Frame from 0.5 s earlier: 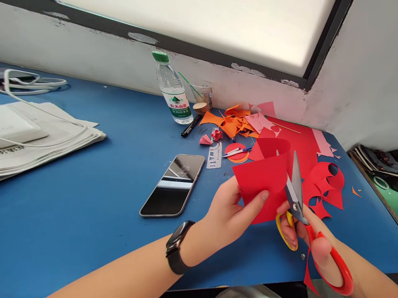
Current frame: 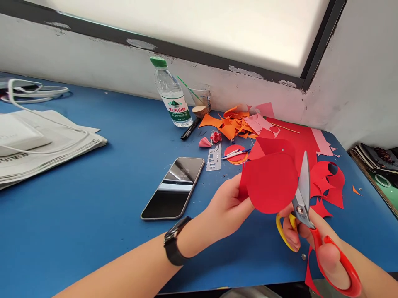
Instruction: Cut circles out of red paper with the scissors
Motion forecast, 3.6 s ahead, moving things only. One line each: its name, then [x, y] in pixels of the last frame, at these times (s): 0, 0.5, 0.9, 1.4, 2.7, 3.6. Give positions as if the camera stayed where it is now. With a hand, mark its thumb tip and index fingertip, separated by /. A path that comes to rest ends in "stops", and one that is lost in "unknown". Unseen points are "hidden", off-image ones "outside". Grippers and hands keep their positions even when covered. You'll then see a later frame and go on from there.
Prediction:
scissors with red and yellow handles: [302, 212] [294, 217] [293, 210] [296, 208] [298, 205] hidden
red paper sheet: [271, 176] [261, 184] [256, 188] [255, 185] [260, 208] [278, 182]
right hand: [332, 249]/[276, 220] [324, 249]/[271, 229] [309, 229]/[276, 221] [308, 229]/[278, 220] [301, 226]/[279, 215] unknown

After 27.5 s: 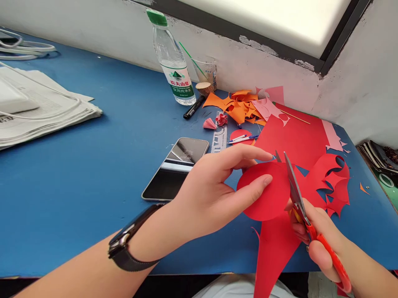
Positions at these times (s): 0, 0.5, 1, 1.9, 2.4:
left hand: [261, 176]/[270, 162] [260, 174]/[268, 161] [262, 176]/[271, 164] [265, 177]/[275, 169] [265, 178]/[277, 172]

